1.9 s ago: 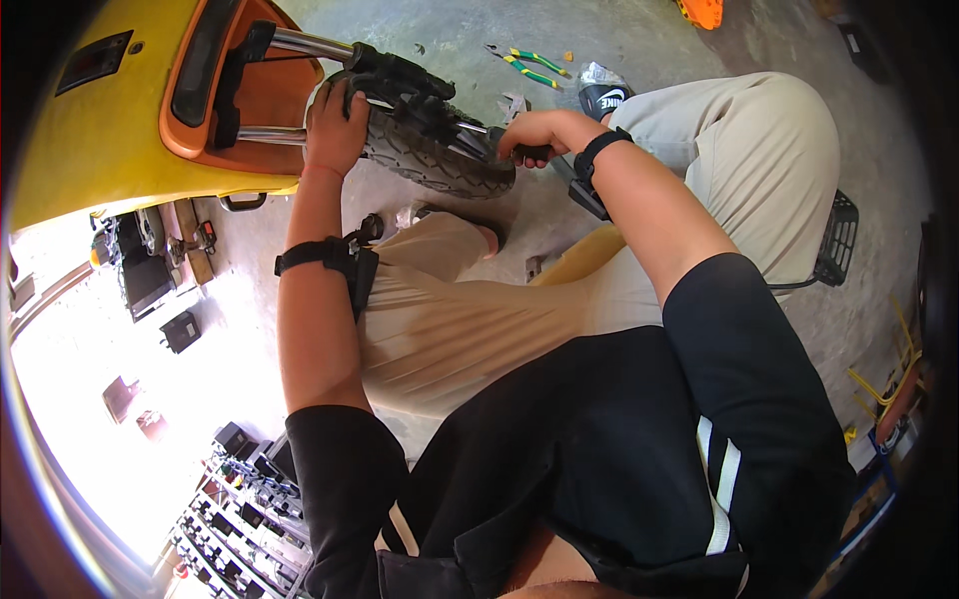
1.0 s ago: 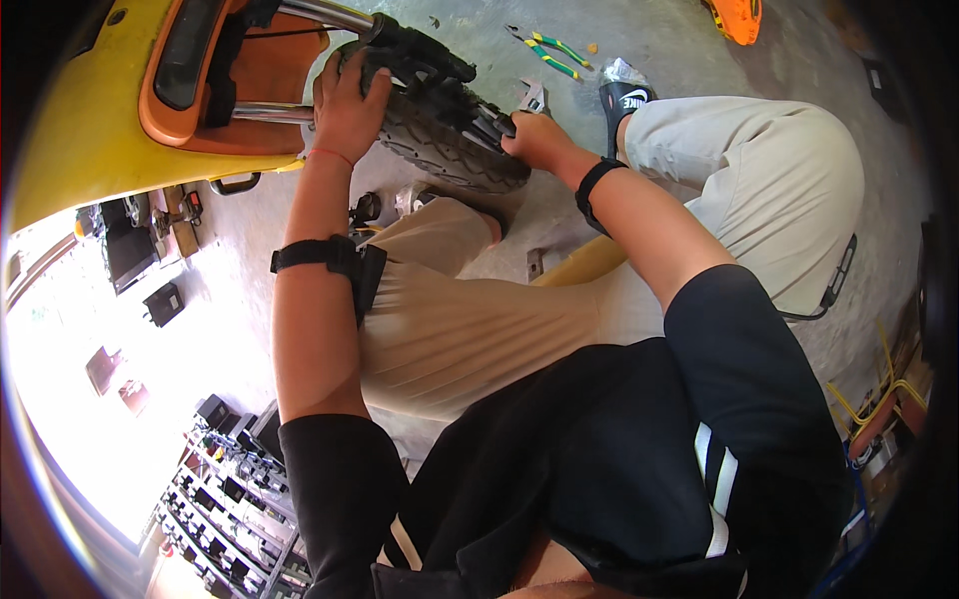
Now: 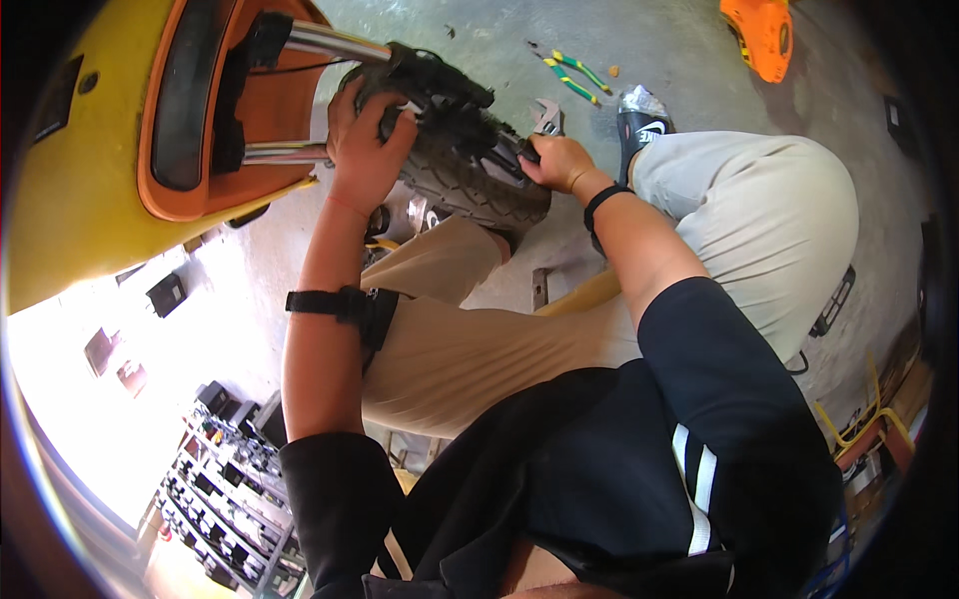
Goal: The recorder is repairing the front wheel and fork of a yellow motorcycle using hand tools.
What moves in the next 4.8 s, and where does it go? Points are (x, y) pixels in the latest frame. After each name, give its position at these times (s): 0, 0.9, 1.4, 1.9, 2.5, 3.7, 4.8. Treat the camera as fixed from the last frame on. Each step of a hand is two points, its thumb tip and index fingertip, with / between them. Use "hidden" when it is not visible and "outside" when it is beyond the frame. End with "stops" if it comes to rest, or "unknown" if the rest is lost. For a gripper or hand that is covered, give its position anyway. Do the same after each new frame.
black and red screwdriver: (527, 150) (521, 159) (525, 152) (547, 167) (503, 149) stops
left hand: (410, 119)/(403, 101) (402, 122)/(398, 105) (402, 120)/(396, 104) (532, 170)/(531, 158) (543, 182)/(536, 155) (551, 188)/(538, 155) (549, 182)/(543, 159)
right hand: (522, 157)/(535, 151) (519, 168)/(532, 159) (518, 160)/(529, 150) (545, 128)/(547, 136) (523, 134)/(523, 136) (512, 141)/(501, 134) (509, 143)/(500, 135)

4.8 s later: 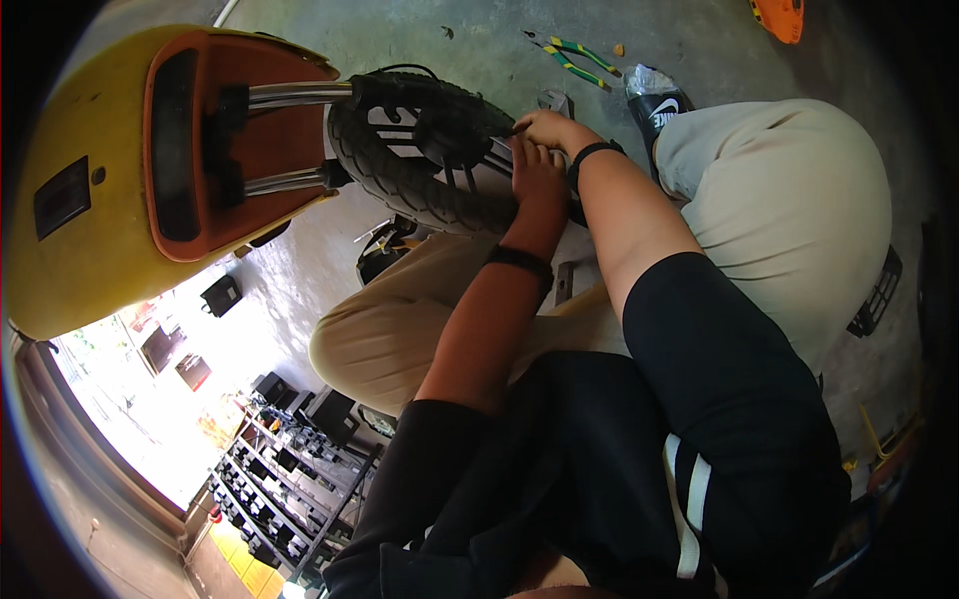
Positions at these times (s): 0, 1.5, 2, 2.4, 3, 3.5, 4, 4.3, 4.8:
black and red screwdriver: (506, 145) (267, 210) (367, 86) (480, 40) (526, 111) (519, 119) (516, 74) (496, 102) (478, 111)
left hand: (560, 176)/(553, 152) (292, 213)/(278, 182) (339, 94)/(338, 67) (291, 138)/(277, 104) (271, 150)/(266, 132) (274, 152)/(274, 135) (272, 155)/(271, 137) (276, 154)/(276, 136) (283, 153)/(284, 135)
right hand: (518, 139)/(510, 130) (479, 124)/(508, 123) (389, 119)/(386, 73) outside/(471, 22) (521, 157)/(535, 143) (516, 136)/(530, 135) (519, 87)/(550, 89) (508, 108)/(538, 100) (478, 122)/(510, 107)

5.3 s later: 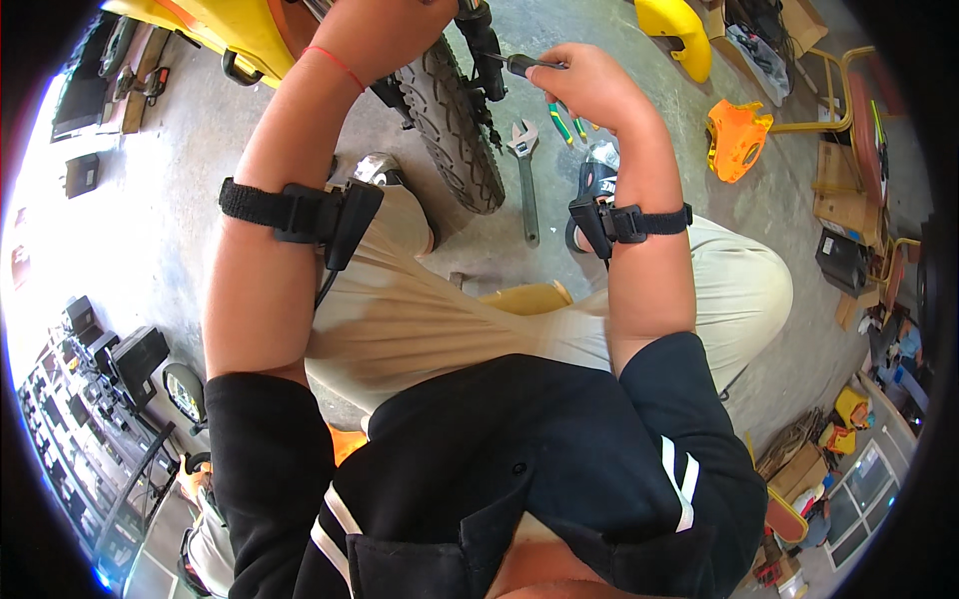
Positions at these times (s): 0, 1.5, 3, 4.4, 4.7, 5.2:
black and red screwdriver: (523, 64) hidden (567, 62) (500, 63) (523, 77) (496, 58)
left hand: outside (419, 25)/(411, 6) (428, 44)/(423, 22) (406, 56)/(400, 38) (408, 32)/(404, 19) (413, 30)/(407, 19)
right hand: (533, 76)/(541, 76) (567, 80)/(564, 54) (575, 82)/(567, 52) (516, 76)/(507, 70) (530, 90)/(524, 84) (488, 68)/(486, 61)

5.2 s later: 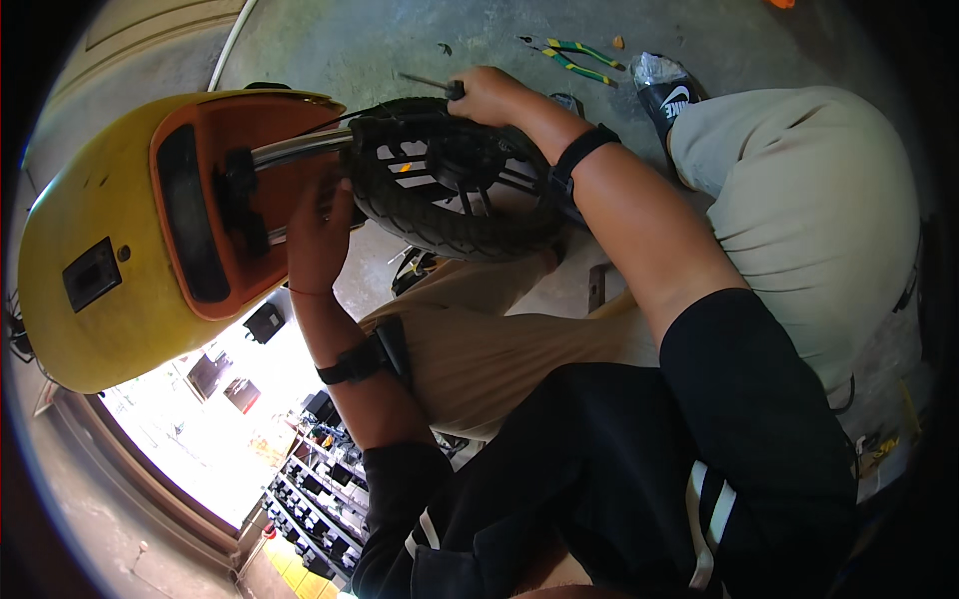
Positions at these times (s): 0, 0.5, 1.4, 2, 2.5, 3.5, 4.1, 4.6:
black and red screwdriver: (453, 90) (417, 87) (389, 86) (461, 80) (481, 102) (503, 96) (468, 80) (508, 93)
left hand: (347, 187)/(341, 172) (350, 175)/(345, 163) (351, 166)/(345, 166) (351, 167)/(345, 170) (350, 163)/(344, 176) (351, 161)/(343, 171) (344, 144)/(335, 144) (299, 119)/(310, 142)
right hand: (454, 108)/(450, 99) (403, 121)/(413, 110) (400, 121)/(406, 115) (462, 90)/(466, 78) (510, 100)/(503, 98) (502, 102)/(494, 102) (476, 93)/(466, 88) (491, 104)/(484, 103)

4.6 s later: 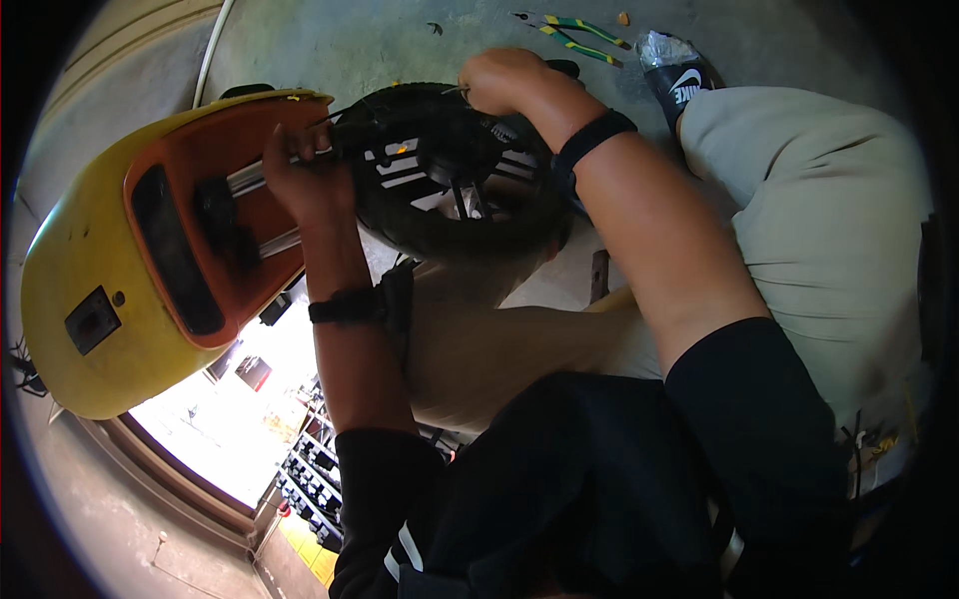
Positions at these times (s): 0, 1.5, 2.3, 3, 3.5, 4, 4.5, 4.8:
black and red screwdriver: (502, 79) (511, 85) (507, 49) (506, 47) (547, 81) (581, 113) (650, 154) (660, 149)
motorcycle front wheel: (454, 171) (440, 172) (437, 168) (434, 169) (429, 172) (441, 165) (448, 170) (437, 198)
left hand: (275, 128)/(289, 151) (394, 187)/(363, 183) (390, 188)/(358, 179) (388, 185)/(355, 178) (388, 187)/(357, 181) (384, 180)/(359, 182) (383, 183)/(378, 187) (340, 217)/(331, 193)
right hand: (484, 92)/(476, 90) (478, 90)/(471, 92) (455, 83)/(462, 88) (451, 79)/(453, 82) (335, 5)/(347, 5) (546, 90)/(554, 105) (617, 137)/(626, 138) (639, 147)/(645, 149)

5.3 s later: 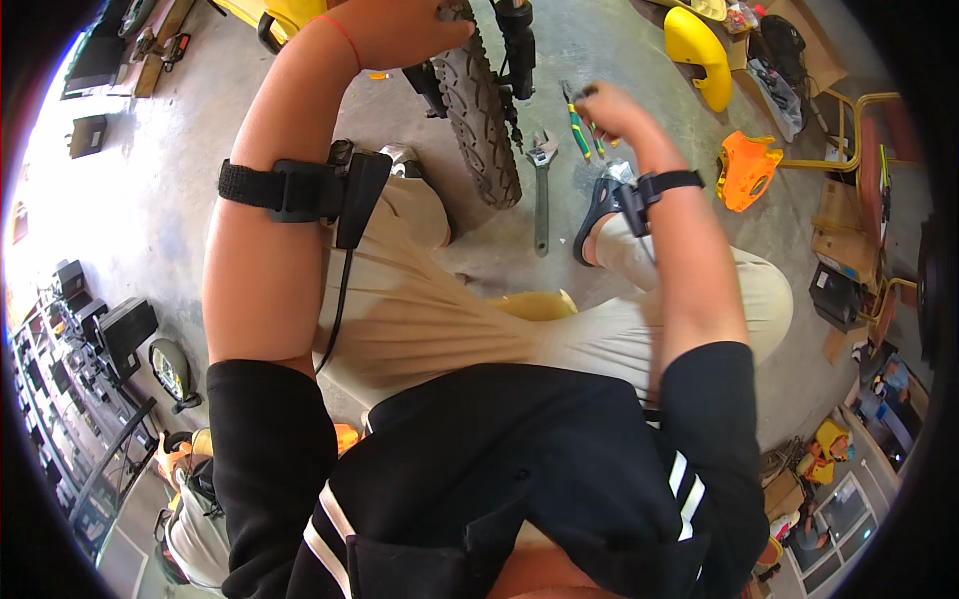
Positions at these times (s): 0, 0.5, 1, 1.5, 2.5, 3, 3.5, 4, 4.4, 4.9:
black and red screwdriver: (586, 94) (587, 75) (596, 52) (585, 45) (588, 32) (598, 36) (584, 41) (566, 42) (588, 51) (588, 49)
left hand: (465, 29)/(453, 3) (478, 24)/(472, 4) (502, 6)/outside outside (466, 0)/outside (485, 13)/outside (482, 20)/(483, 6) (490, 10)/(491, 9) (490, 10)/(488, 1) (482, 18)/(485, 3)
right hand: (577, 107)/(583, 109) (596, 89)/(590, 73) (606, 65)/(598, 49) (604, 56)/(594, 41) (604, 42)/(605, 37) (607, 49)/(604, 36) (598, 55)/(598, 48) (581, 55)/(591, 57) (598, 65)/(594, 62) (597, 67)/(600, 54)

